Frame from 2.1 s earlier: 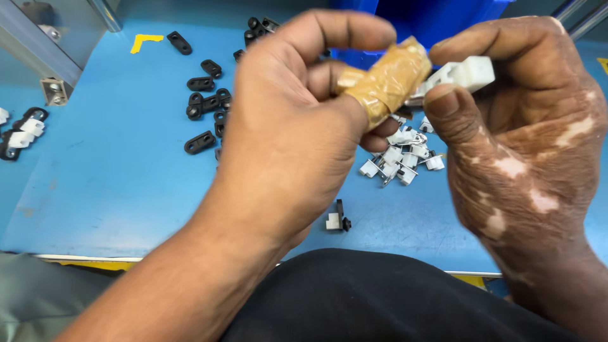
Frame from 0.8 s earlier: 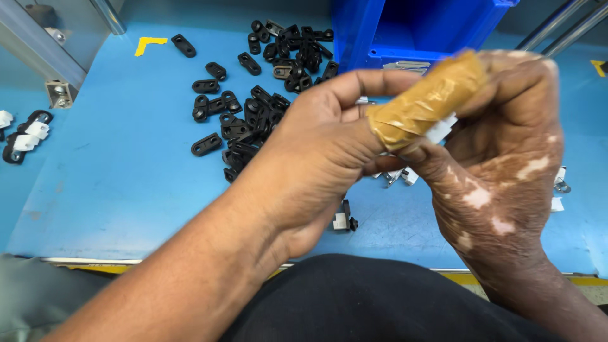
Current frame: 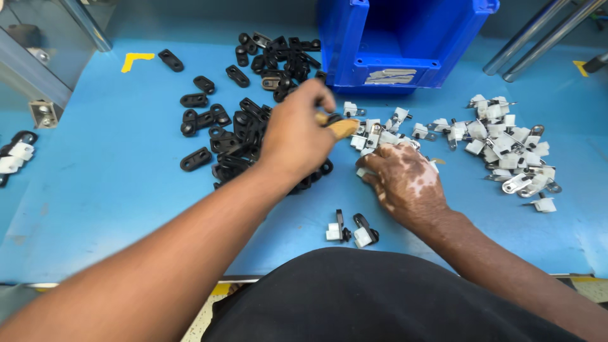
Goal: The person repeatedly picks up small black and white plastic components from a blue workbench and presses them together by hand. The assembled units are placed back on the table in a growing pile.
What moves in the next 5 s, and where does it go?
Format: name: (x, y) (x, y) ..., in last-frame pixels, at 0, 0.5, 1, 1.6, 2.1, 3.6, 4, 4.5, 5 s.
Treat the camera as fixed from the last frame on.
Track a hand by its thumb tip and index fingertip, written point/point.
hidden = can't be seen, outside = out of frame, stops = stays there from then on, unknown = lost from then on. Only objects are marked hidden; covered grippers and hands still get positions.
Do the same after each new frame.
white plastic clip with metal plate: (365, 172) (361, 144) (358, 134) (379, 84) (402, 67) (380, 138) (357, 149) (303, 224) (303, 224)
black oval plastic base: (333, 119) (320, 164) (338, 133) (350, 103) (357, 101) hidden hidden (311, 213) (311, 213)
left hand: (331, 132)/(330, 113) (302, 153)/(313, 141) (312, 142)/(330, 142) (334, 99)/(349, 73) (341, 84)/(343, 41) (343, 127)/(348, 89) (313, 149)/(320, 110) (313, 171)/(328, 132) (298, 124)/(311, 102)
right hand: (367, 180)/(363, 166) (359, 157)/(358, 138) (350, 144)/(345, 119) (359, 93)/(380, 60) (358, 73)/(395, 47) (338, 165)/(380, 126) (336, 166)/(354, 142) (376, 167)/(378, 150) (392, 158)/(391, 147)

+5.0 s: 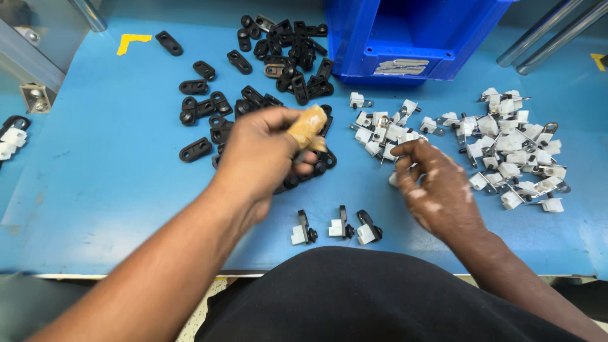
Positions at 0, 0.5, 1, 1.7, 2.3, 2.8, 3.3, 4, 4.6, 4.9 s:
white plastic clip with metal plate: (396, 179) (413, 186) (410, 120) (404, 106) (449, 92) (507, 59) (462, 116) (435, 160) (344, 217) (344, 217)
black oval plastic base: (302, 155) (329, 159) (360, 132) (395, 149) (411, 133) (437, 76) (432, 105) (426, 140) (351, 221) (351, 221)
left hand: (300, 140)/(315, 116) (314, 147)/(329, 141) (336, 141)/(357, 139) (382, 129)/(390, 98) (403, 107)/(405, 72) (404, 85)/(408, 48) (383, 105)/(393, 46) (406, 144)/(406, 108) (322, 176)/(323, 157) (336, 134)/(323, 125)
right hand: (396, 175)/(395, 162) (402, 202)/(415, 186) (415, 136)/(419, 114) (389, 123)/(400, 89) (435, 127)/(485, 80) (465, 109)/(490, 70) (416, 85)/(430, 87) (395, 186)/(463, 153) (340, 233)/(341, 207) (398, 203)/(413, 185)

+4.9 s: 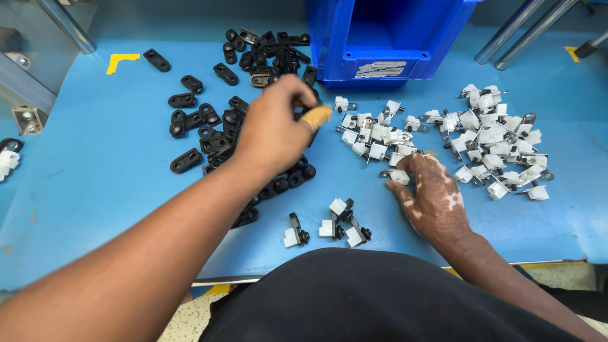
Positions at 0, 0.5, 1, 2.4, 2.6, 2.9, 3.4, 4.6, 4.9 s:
white plastic clip with metal plate: (353, 237) (353, 237) (353, 237) (353, 237) (353, 237) (353, 237) (353, 237) (353, 237) (330, 223)
white plastic clip with metal plate: (399, 176) (386, 134) (370, 126) (427, 83) (437, 69) (456, 51) (431, 81) (363, 211) (334, 199)
black oval plastic base: (309, 103) (326, 138) (348, 128) (391, 132) (403, 85) (402, 66) hidden (368, 212) hidden
left hand: (320, 120)/(306, 113) (305, 138)/(324, 133) (317, 135)/(345, 138) (376, 108)/(379, 61) (379, 91)/(382, 56) (378, 58)/(384, 30) (378, 77)/(377, 32) (336, 264)/(329, 190) (329, 239)/(328, 175)
right hand: (388, 185)/(401, 168) (386, 146)/(389, 118) (374, 146)/(382, 113) (393, 103)/(444, 69) (415, 96)/(461, 55) (423, 73)/(448, 57) (411, 77)/(426, 66) (362, 230)/(359, 190) (343, 225)/(341, 186)

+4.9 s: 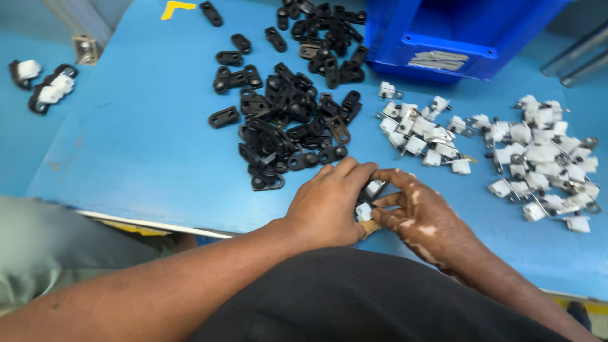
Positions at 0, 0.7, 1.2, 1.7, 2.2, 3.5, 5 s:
black oval plastic base: (211, 13) (211, 13) (193, 16) hidden hidden hidden hidden
black oval plastic base: (241, 44) (241, 44) (224, 47) hidden hidden hidden hidden
black oval plastic base: (224, 117) (224, 117) (224, 117) (185, 131) hidden hidden hidden
bunch of black oval plastic bases: (237, 79) (237, 79) (237, 79) (209, 80) (176, 174) hidden hidden
left hand: (363, 227)/(376, 161) outside (197, 6)/outside (213, 60)/(212, 47) (186, 146)/(181, 122) (346, 138)/(346, 122) (393, 119)/(400, 132)
right hand: (377, 217)/(380, 177) (153, 81)/(200, 56) (379, 111)/(386, 111) (389, 141)/(393, 146) (400, 166)/(399, 169) (486, 83)/(513, 63) (475, 165)/(474, 147)

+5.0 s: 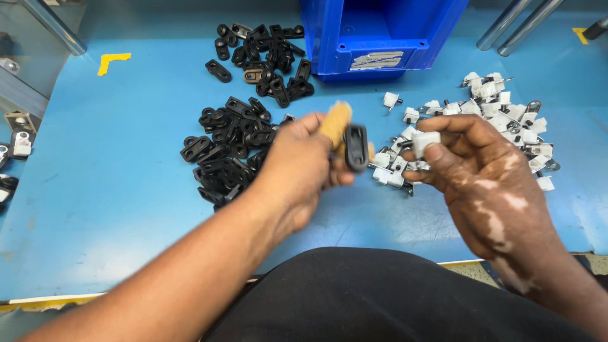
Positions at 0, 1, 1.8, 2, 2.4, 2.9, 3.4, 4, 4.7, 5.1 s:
white plastic clip with metal plate: (426, 143) (401, 128) (404, 91) (431, 89) (443, 78) (476, 47) (400, 112) (398, 118) (331, 222) (317, 239)
black oval plastic base: (355, 147) (367, 121) (371, 135) (388, 134) (390, 132) (400, 54) (372, 131) (400, 86) (328, 202) (323, 231)
black oval plastic base: hidden hidden hidden hidden hidden hidden hidden hidden (313, 181) (325, 170)
left hand: (345, 121)/(356, 131) (342, 138)/(366, 141) (330, 136)/(339, 73) (351, 129)/(361, 83) (356, 112)/(374, 57) (324, 79)/(334, 37) (356, 83)/(357, 22) (349, 121)/(354, 78) (294, 123)/(295, 106) (328, 166)/(323, 157)
right hand: (427, 151)/(425, 132) (409, 144)/(412, 127) (383, 135)/(420, 93) (395, 125)/(450, 75) (398, 120)/(454, 78) (377, 90)/(413, 71) (385, 146)/(408, 105) (372, 168)/(421, 123) (325, 238)/(324, 211) (381, 197)/(386, 176)

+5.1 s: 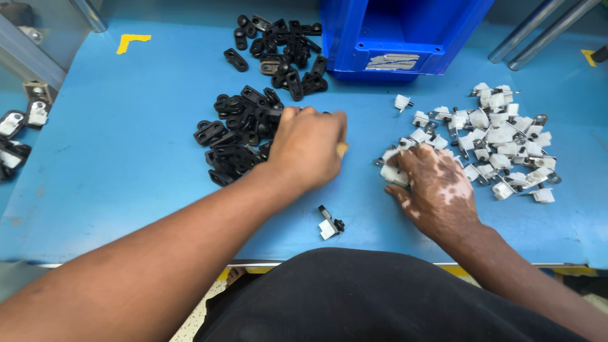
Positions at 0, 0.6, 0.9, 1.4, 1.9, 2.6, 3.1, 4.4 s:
white plastic clip with metal plate: (393, 173) (427, 156) (427, 107) (403, 97) (384, 79) (465, 64) (434, 59) (408, 99)
black oval plastic base: (342, 153) (361, 137) (384, 126) (385, 115) (347, 97) (393, 78) (380, 59) (405, 80)
left hand: (342, 152)/(338, 143) (352, 122)/(361, 117) (358, 122)/(378, 118) (356, 98)/(374, 86) (324, 94)/(343, 63) (360, 77)/(378, 38) (351, 72)/(350, 20) (373, 57)/(382, 21)
right hand: (391, 188)/(397, 168) (449, 156)/(438, 150) (428, 124)/(442, 90) (400, 109)/(403, 84) (360, 91)/(382, 59) (426, 85)/(440, 71) (391, 58)/(401, 26) (389, 131)/(477, 62)

